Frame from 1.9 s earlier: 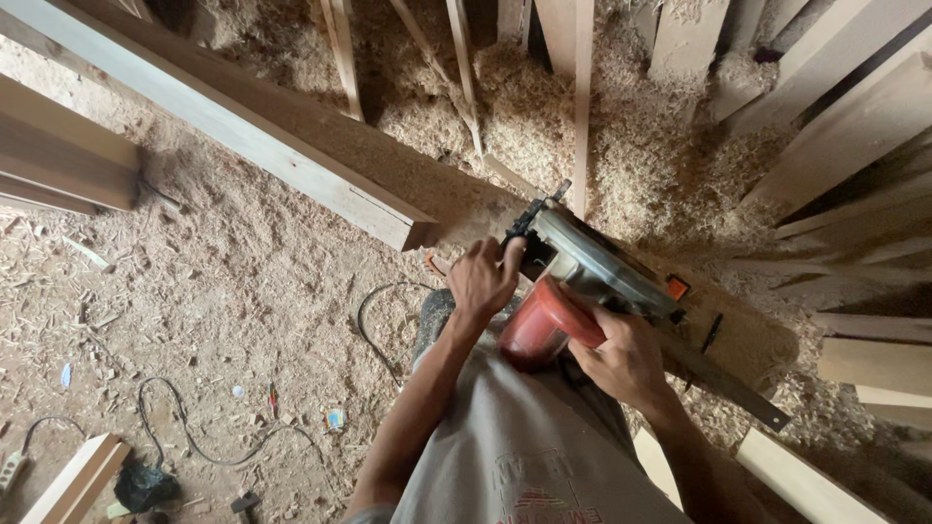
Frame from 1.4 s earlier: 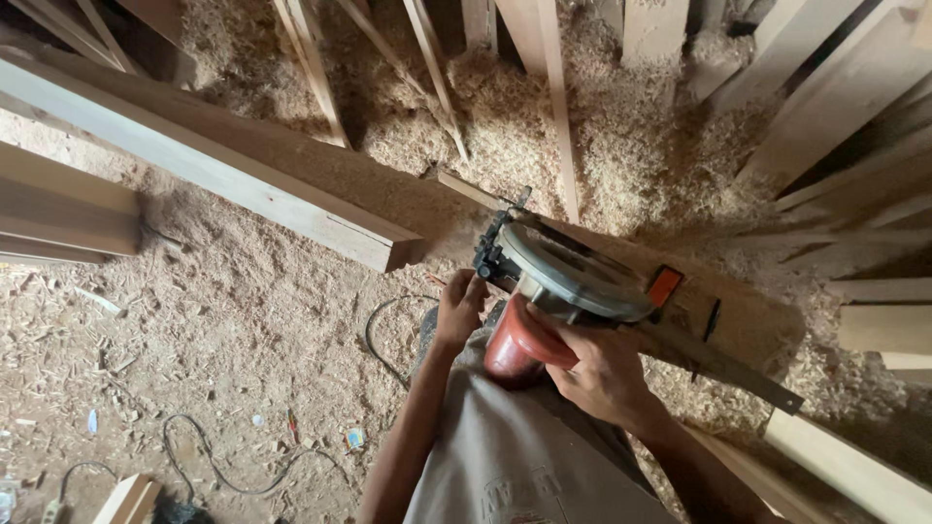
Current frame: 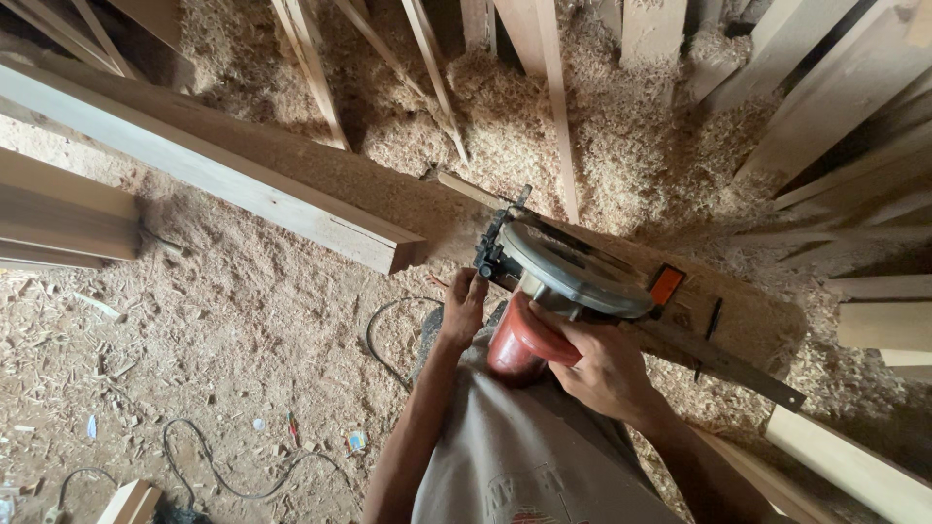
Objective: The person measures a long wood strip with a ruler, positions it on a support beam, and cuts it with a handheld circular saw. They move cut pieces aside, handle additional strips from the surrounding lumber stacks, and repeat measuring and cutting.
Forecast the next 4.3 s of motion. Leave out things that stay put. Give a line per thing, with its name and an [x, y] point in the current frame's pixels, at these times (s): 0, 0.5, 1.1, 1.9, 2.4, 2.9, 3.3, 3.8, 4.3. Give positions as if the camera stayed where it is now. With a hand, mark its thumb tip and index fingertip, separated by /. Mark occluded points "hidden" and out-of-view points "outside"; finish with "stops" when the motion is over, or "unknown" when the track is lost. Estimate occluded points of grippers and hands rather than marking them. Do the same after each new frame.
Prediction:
left hand: [485, 267]/[489, 271] [484, 268]/[488, 275] [486, 268]/[492, 274] [485, 269]/[492, 273] [503, 260]/[485, 282] [495, 281]/[491, 271] [506, 273]/[492, 265] [491, 261]/[482, 289] [485, 273]/[471, 283]
right hand: [544, 349]/[534, 305] [542, 352]/[535, 312] [544, 351]/[534, 310] [542, 353]/[531, 309] [544, 351]/[528, 307] [546, 353]/[532, 311] [547, 358]/[533, 308] [534, 366]/[513, 317] [530, 367]/[510, 318]

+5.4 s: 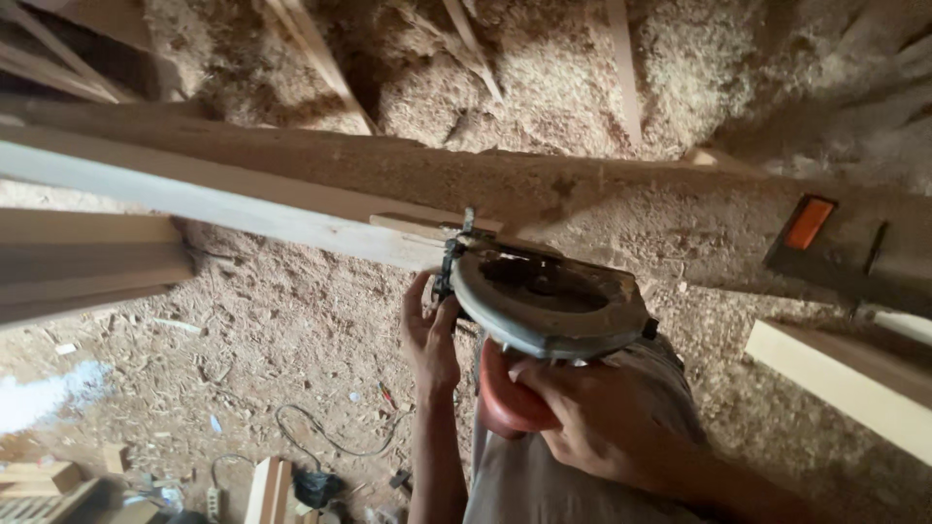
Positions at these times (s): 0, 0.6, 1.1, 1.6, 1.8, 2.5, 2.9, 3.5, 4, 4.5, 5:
circular saw with red handle: [536, 320] [527, 325] [514, 320] [496, 312] [486, 310] [450, 300] [439, 298] [419, 289] [392, 283] [364, 277] [338, 272]
left hand: [450, 298]/[430, 270] [438, 303]/[427, 279] [429, 301]/[423, 281] [419, 297]/[414, 280] [409, 292]/[405, 277] [373, 282]/[373, 269] [366, 283]/[365, 268] [347, 276]/[346, 261] [322, 269]/[322, 254] [299, 263]/[302, 254] [278, 257]/[279, 248]
right hand: [535, 416]/[518, 377] [529, 430]/[505, 379] [516, 421]/[496, 377] [503, 413]/[483, 373] [489, 409]/[470, 371] [442, 396]/[431, 370] [432, 389]/[414, 360] [411, 382]/[390, 347] [375, 371]/[359, 342] [342, 369]/[332, 340] [299, 362]/[302, 332]

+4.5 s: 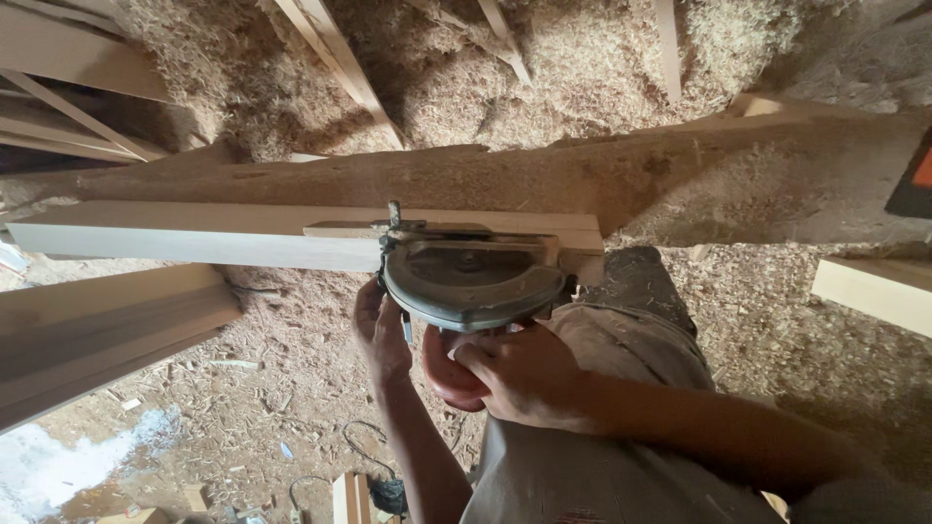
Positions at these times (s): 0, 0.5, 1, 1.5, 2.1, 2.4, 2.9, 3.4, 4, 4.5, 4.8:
circular saw with red handle: [467, 291] [440, 291] [411, 289] [398, 290] [390, 283] [379, 283] [356, 277] [332, 276] [301, 276] [244, 271] [201, 270]
left hand: [392, 288]/[388, 278] [369, 286]/[365, 275] [345, 286]/[342, 276] [334, 285]/[329, 273] [322, 282]/[319, 268] [314, 282]/[312, 267] [293, 278]/[293, 264] [272, 277]/[274, 263] [247, 274]/[250, 259] [197, 269]/[207, 254] [154, 268]/[170, 254]
right hand: [478, 390]/[464, 364] [435, 391]/[433, 360] [398, 395]/[404, 355] [389, 388]/[393, 357] [390, 373]/[373, 352] [374, 366]/[359, 351] [348, 360]/[327, 337] [318, 359]/[292, 332] [281, 366]/[266, 344] [197, 362]/[190, 337] [146, 361]/[145, 333]

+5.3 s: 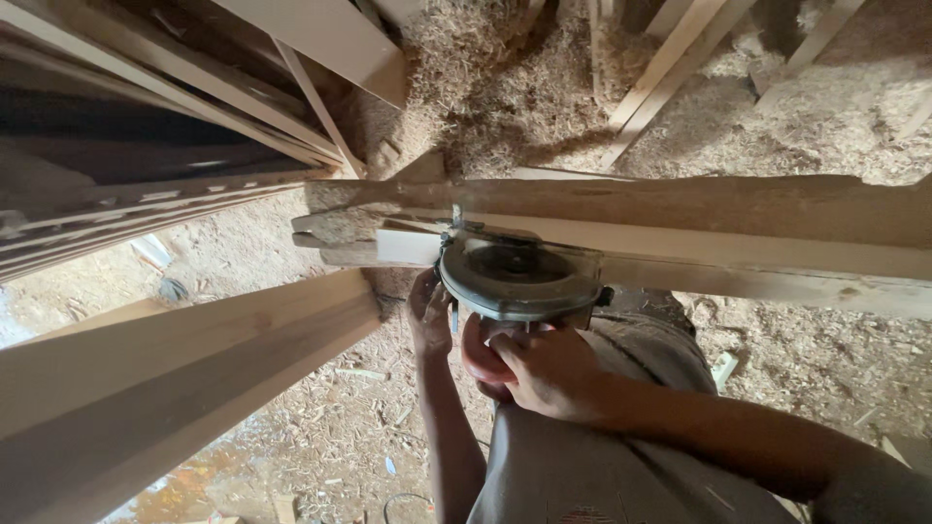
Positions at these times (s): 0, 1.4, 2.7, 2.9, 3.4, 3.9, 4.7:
circular saw with red handle: [514, 287] [411, 286] outside outside outside outside outside
long pale wooden beam: [670, 262] [670, 262] [575, 237] [572, 217] stops
left hand: [446, 282]/[444, 267] [335, 276]/[365, 254] outside outside outside outside [873, 299]/[833, 279]
right hand: [510, 377]/[502, 351] [398, 384]/[375, 335] outside outside outside outside outside

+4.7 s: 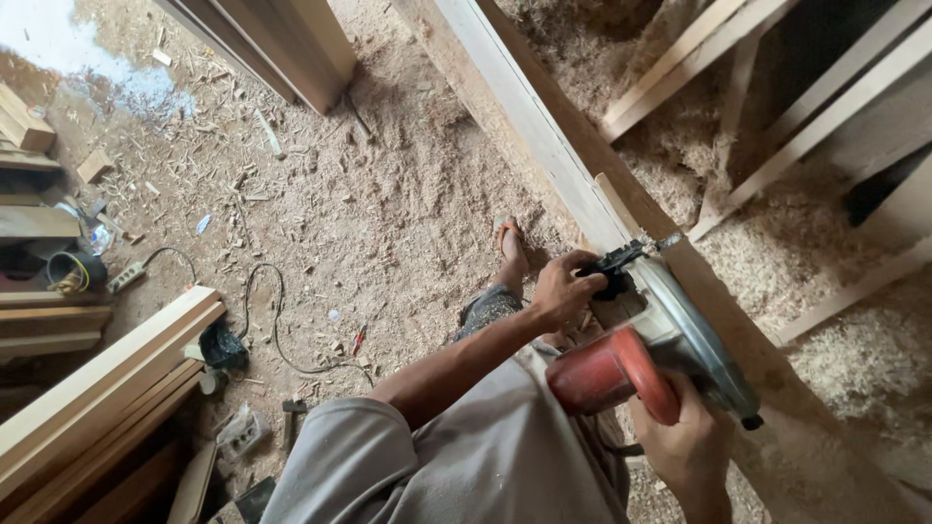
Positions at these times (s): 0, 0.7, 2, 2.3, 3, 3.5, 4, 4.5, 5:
circular saw with red handle: [655, 338] [562, 204] [492, 96] [482, 84] [467, 61] [449, 62] [436, 44] [419, 21] outside
left hand: [600, 280]/[596, 262] [522, 166]/[525, 154] [459, 72]/[465, 66] [447, 60]/[455, 55] [424, 35]/[434, 32] [408, 25]/[418, 26] [396, 6]/[407, 8] outside outside
right hand: [638, 391]/[653, 374] [535, 234]/[547, 219] [453, 106]/[464, 95] [439, 102]/[454, 84] [412, 68]/[424, 47] [394, 80]/[404, 50] [375, 62]/[387, 30] [359, 35]/[370, 5] [338, 4]/outside

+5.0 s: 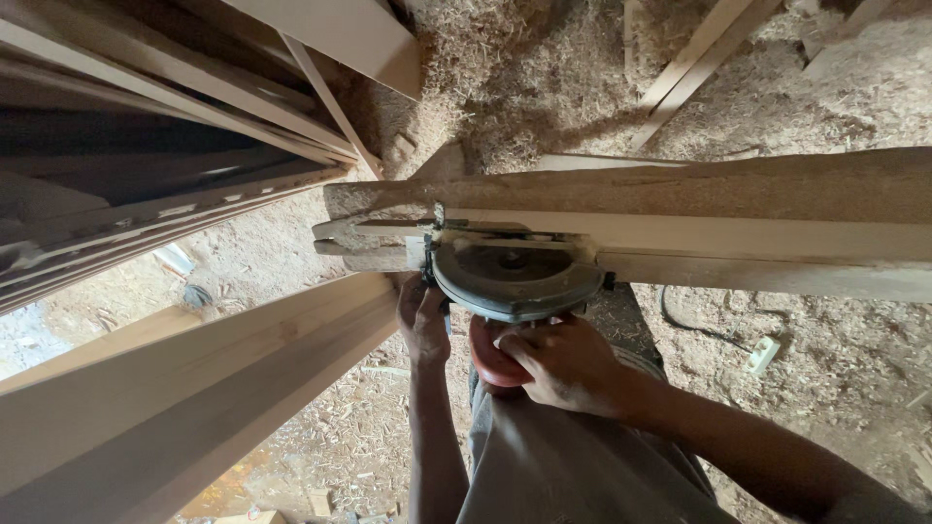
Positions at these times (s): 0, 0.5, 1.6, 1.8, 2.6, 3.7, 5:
circular saw with red handle: [511, 285] [477, 282] [426, 280] [395, 277] [381, 310] [662, 420] [677, 374]
left hand: [435, 286]/[433, 269] [408, 284]/[407, 269] [366, 278]/[366, 265] [339, 272]/[342, 263] [383, 377]/[387, 313] [676, 478]/[664, 456] [596, 370]/[596, 385]
right hand: [524, 376]/[504, 347] [485, 370]/[466, 343] [423, 366]/[412, 338] [380, 356]/[369, 329] [394, 407]/[408, 380] [700, 479]/[675, 472] [722, 470]/[686, 457]

